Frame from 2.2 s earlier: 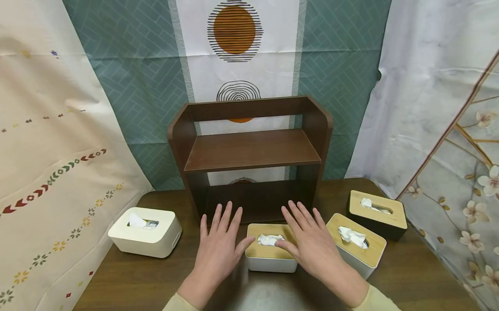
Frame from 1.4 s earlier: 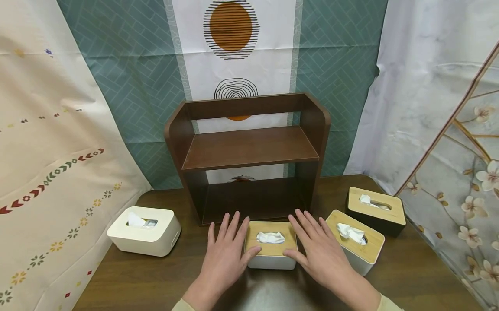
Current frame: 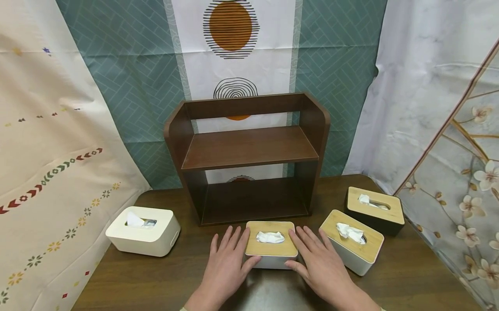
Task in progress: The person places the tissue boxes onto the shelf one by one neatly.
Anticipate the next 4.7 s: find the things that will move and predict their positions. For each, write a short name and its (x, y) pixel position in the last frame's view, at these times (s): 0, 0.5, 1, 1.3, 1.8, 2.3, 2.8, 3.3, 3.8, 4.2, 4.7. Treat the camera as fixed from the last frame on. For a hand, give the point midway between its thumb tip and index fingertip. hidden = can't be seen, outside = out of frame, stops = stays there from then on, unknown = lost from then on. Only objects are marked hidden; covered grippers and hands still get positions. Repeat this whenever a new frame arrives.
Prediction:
white tissue box with wooden lid: (271, 244) (271, 244) (271, 242) (271, 237) (273, 220) (274, 209) (275, 202) (277, 197) stops
left hand: (252, 243) (252, 244) (253, 243) (254, 238) (256, 222) (259, 212) (262, 205) (265, 200) stops
right hand: (285, 248) (284, 248) (283, 244) (284, 237) (284, 220) (286, 208) (286, 201) (287, 196) stops

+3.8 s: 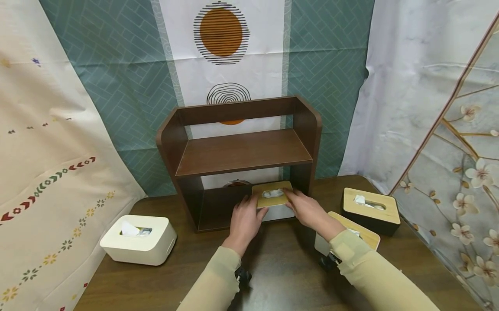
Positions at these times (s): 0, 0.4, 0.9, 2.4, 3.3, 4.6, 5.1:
left hand: (262, 201) (261, 203) (261, 204) (279, 211) (313, 225) (325, 236) (325, 237)
right hand: (283, 198) (283, 198) (283, 198) (314, 218) (349, 247) (358, 257) (359, 255)

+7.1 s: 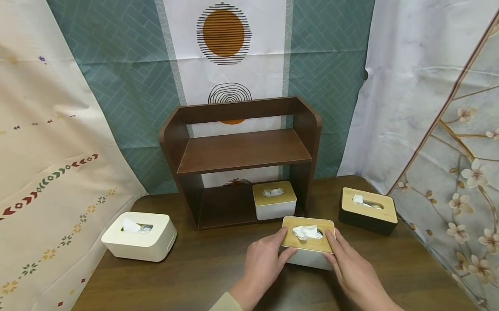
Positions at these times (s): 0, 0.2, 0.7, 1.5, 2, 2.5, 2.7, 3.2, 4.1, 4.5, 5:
white tissue box with wooden lid: (308, 241) (299, 241) (272, 242) (239, 234) (228, 221) (225, 214) (224, 212) (223, 207) stops
left hand: (290, 240) (281, 240) (254, 245) (220, 238) (209, 227) (206, 220) (206, 218) (207, 213) stops
right hand: (323, 245) (313, 245) (285, 244) (252, 232) (240, 219) (235, 212) (234, 211) (232, 205) (236, 205) (239, 207) (239, 207)

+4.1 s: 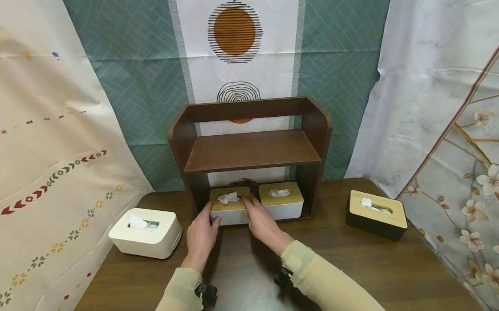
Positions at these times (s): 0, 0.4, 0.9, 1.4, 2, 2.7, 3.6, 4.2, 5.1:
left hand: (213, 210) (213, 209) (213, 209) (213, 209) (221, 210) (246, 212) (292, 220) (318, 222) (342, 221)
right hand: (242, 204) (245, 207) (245, 207) (245, 207) (252, 214) (283, 223) (330, 232) (357, 234) (387, 229)

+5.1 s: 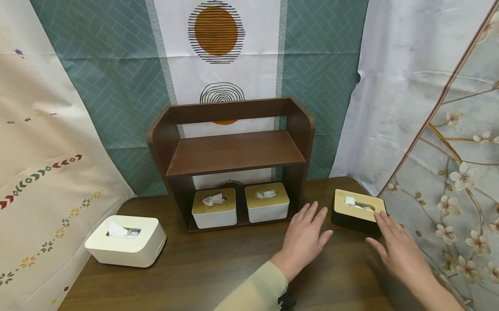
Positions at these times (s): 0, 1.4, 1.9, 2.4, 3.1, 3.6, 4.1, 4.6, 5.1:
black tissue box with wooden lid: (359, 212) (359, 212) (359, 210) (360, 210) (358, 213) (355, 218) (350, 223) (343, 228) (337, 233)
left hand: (327, 220) (345, 213) (347, 217) (348, 220) (346, 225) (343, 231) (338, 238) unknown
right hand: (369, 227) (377, 224) (376, 226) (376, 227) (375, 231) (372, 236) (368, 242) (361, 248) (355, 253)

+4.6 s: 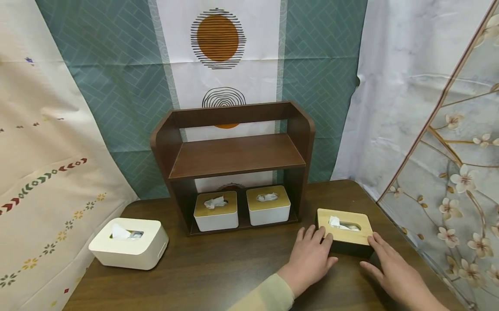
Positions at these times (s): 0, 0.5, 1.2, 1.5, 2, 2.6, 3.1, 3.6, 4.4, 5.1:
black tissue box with wooden lid: (344, 231) (338, 235) (331, 238) (331, 238) (332, 238) (331, 238) (326, 229) (317, 216) (282, 178) (264, 150)
right hand: (363, 251) (357, 256) (352, 252) (350, 248) (351, 245) (352, 243) (350, 236) (342, 224) (310, 184) (287, 150)

